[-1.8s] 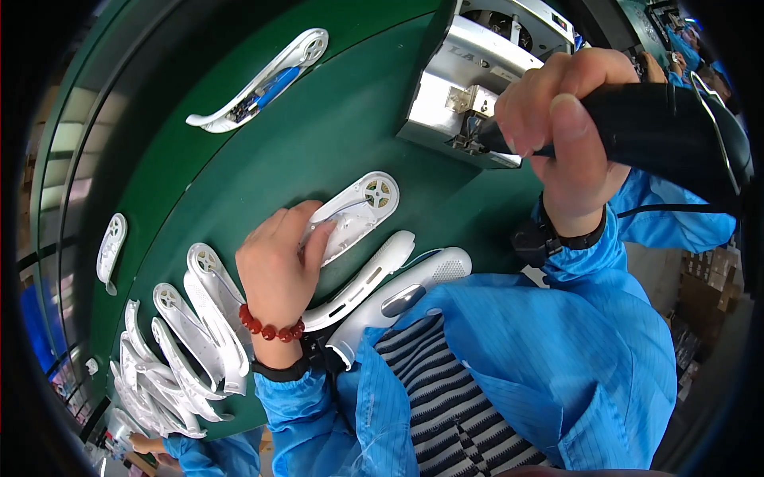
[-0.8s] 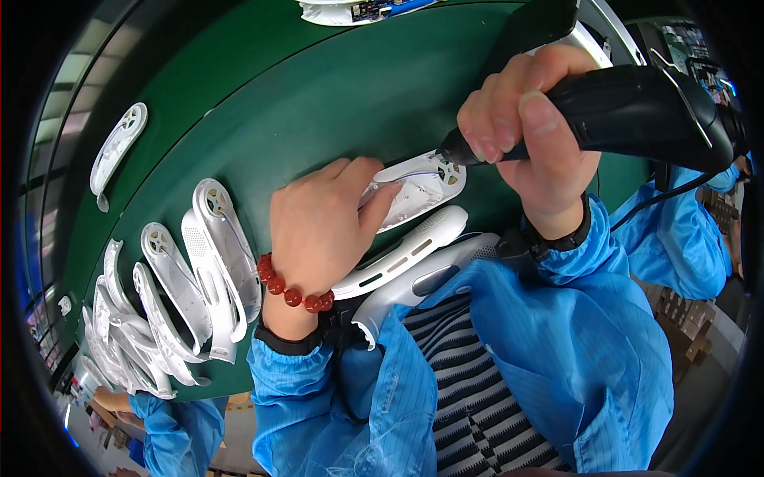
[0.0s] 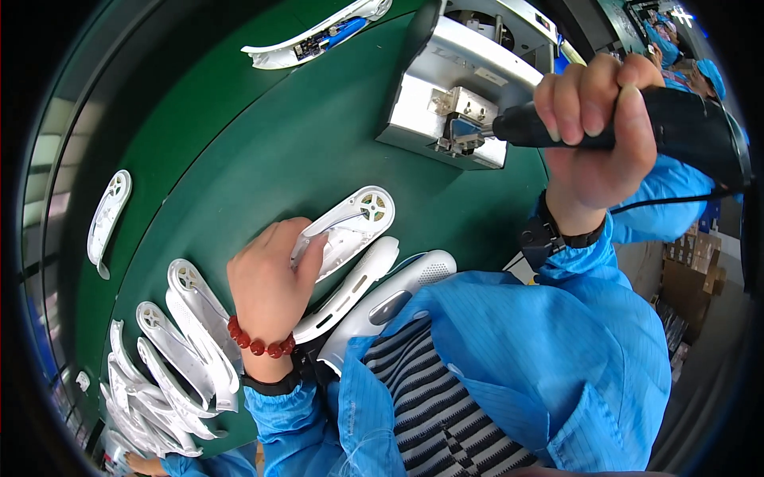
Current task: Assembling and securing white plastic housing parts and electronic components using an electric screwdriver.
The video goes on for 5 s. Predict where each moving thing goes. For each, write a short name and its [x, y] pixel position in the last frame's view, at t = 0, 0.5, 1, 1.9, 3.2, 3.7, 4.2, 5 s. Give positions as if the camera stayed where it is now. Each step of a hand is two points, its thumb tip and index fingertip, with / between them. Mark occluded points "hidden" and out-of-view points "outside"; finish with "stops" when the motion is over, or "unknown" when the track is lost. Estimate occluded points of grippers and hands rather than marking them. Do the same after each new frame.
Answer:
black electric screwdriver: [627, 122] [607, 101] [557, 158] [504, 265] [541, 163] [412, 188] [415, 199] [404, 199]
right hand: [635, 101]/[626, 75] [596, 82]/[580, 60] [552, 144]/[540, 119] [414, 298]/[433, 242] [556, 146]/[541, 105] [347, 206]/[347, 154] [346, 219]/[354, 181] [344, 225]/[340, 173]

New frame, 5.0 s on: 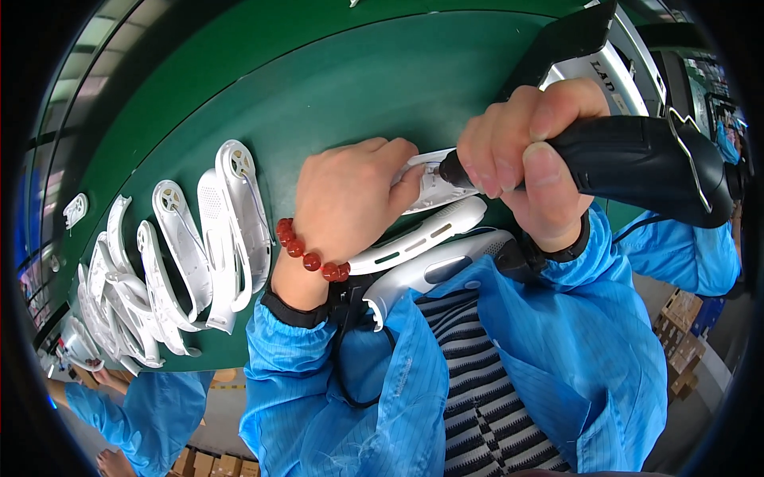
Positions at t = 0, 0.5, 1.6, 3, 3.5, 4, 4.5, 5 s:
black electric screwdriver: [597, 159] [674, 158] [699, 161] [690, 221] [687, 219] [684, 224] [663, 250] [592, 160]
white plastic housing with wire: [424, 185] [415, 179] [390, 183] [250, 177] [227, 202] [421, 278] [404, 187] [387, 183]
white plastic housing with wire: outside outside [385, 67] [366, 141] stops
left hand: [410, 172]/[407, 158] [400, 188]/[397, 144] [315, 105]/[320, 55] [333, 222]/[317, 117] [301, 269]/[286, 128] [379, 272]/[416, 221] [390, 216]/[375, 158] [398, 205]/[373, 156]
right hand: [529, 155]/[538, 109] [709, 163]/[705, 130] [675, 136]/[676, 114] [715, 216]/[716, 186] [704, 211]/[706, 179] [704, 212]/[708, 184] [690, 268]/[702, 226] [524, 158]/[519, 95]

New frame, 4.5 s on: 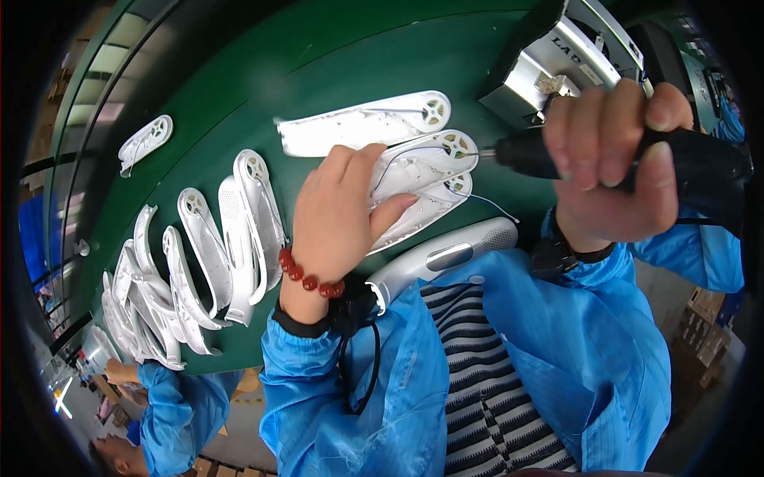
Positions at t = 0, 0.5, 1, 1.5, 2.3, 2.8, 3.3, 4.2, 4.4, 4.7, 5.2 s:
black electric screwdriver: [627, 157] [518, 85] [504, 73] [595, 131] [591, 336] hidden hidden [649, 89] [647, 89] [647, 88] [646, 80]
white plastic housing with wire: [406, 171] [390, 168] [386, 166] [385, 169] outside stops
white plastic housing with wire: [362, 123] [362, 123] [362, 123] [362, 123] [396, 158] [422, 204] stops
white plastic housing with wire: [144, 143] [144, 143] [144, 143] [144, 143] [144, 143] [231, 51] [366, 89] [419, 143] stops
left hand: [399, 202]/[380, 150] [404, 192]/[378, 149] [404, 193]/[378, 150] [395, 207]/[368, 155] [393, 156]/[368, 144] [218, 70]/[228, 32] [297, 130]/[316, 86] [375, 169]/[377, 148] [378, 168]/[378, 147] [384, 165]/[379, 147] [389, 157]/[379, 152]
right hand: [663, 170]/[655, 121] [466, 97]/[458, 59] [449, 85]/[448, 54] [456, 166]/[486, 115] [708, 333]/[719, 343] unknown

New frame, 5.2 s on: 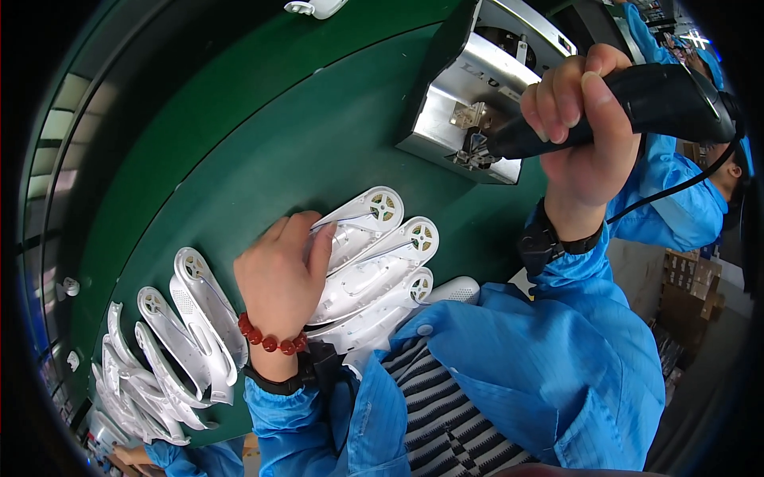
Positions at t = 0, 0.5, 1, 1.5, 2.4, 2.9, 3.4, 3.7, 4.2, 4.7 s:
black electric screwdriver: [621, 107] [577, 158] [478, 126] [463, 110] [634, 135] [631, 128] [597, 142] [523, 225] [516, 220] [587, 266]
white plastic housing with wire: [347, 229] [309, 262] [299, 263] [308, 255] [351, 233] [349, 232] [338, 240] [335, 243] [336, 242] [342, 238]
left hand: [325, 229]/[314, 223] [337, 223]/[320, 226] [337, 224]/[320, 229] [338, 226]/[319, 229] [324, 223]/[315, 228] [323, 221]/[313, 230] [310, 228]/[305, 225] [313, 228]/[306, 233] [314, 227]/[304, 236] [315, 229]/[304, 242]
right hand: [592, 87]/[593, 60] [583, 133]/[582, 99] [415, 132]/[420, 80] [390, 123]/[392, 95] [614, 108]/[617, 77] [608, 102]/[612, 71] [567, 127]/[571, 99] [479, 228]/[490, 180] [437, 234]/[456, 187] [508, 279]/[527, 231]

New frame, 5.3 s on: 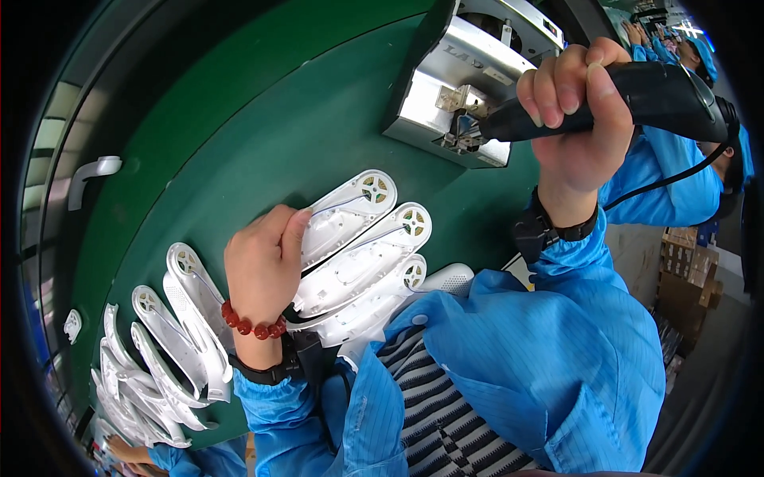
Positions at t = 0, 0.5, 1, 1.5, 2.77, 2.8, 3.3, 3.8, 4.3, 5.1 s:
black electric screwdriver: [615, 101] [601, 136] [428, 225] [408, 181] [638, 164] [641, 169] [631, 121] [599, 103] [435, 83] [452, 74]
white plastic housing with wire: [337, 220] [336, 220] [338, 218] hidden [203, 89] [201, 88] [228, 79] stops
white plastic housing with wire: [91, 173] [91, 173] [91, 173] [91, 173] [91, 173] [91, 173] [185, 41] [295, 204] [316, 215] [321, 212]
right hand: [603, 81]/[591, 58] [567, 119]/[577, 89] [412, 247]/[402, 180] [373, 184]/[360, 140] [647, 154]/[657, 114] [647, 154]/[657, 116] [579, 97]/[579, 74] [533, 92]/[538, 72] [361, 106]/[359, 70] [375, 88]/[372, 77]

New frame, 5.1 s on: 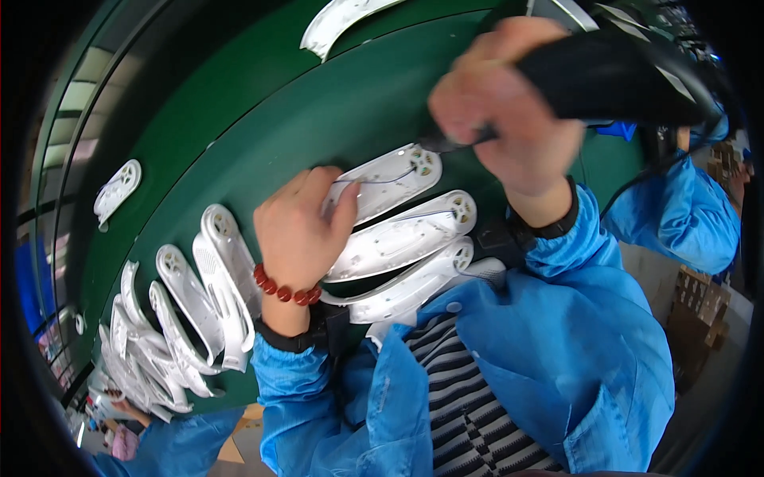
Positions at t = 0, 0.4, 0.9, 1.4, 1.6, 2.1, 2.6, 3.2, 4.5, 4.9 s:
black electric screwdriver: [573, 83] [659, 123] [649, 116] [560, 154] [545, 144] [539, 154] [627, 167] [651, 125] [485, 96] [477, 93]
white plastic housing with wire: [380, 187] [379, 180] [376, 181] [374, 183] [371, 184] [369, 185] [369, 186] [371, 184] [363, 194] [364, 193]
right hand: [496, 74]/[494, 63] [658, 107]/[653, 82] [642, 97]/[634, 78] [502, 152]/[517, 111] [487, 145]/[500, 107] [480, 157]/[494, 123] [659, 161]/[653, 141] [637, 103]/[640, 77] [430, 100]/[416, 73] [429, 98]/[413, 72]

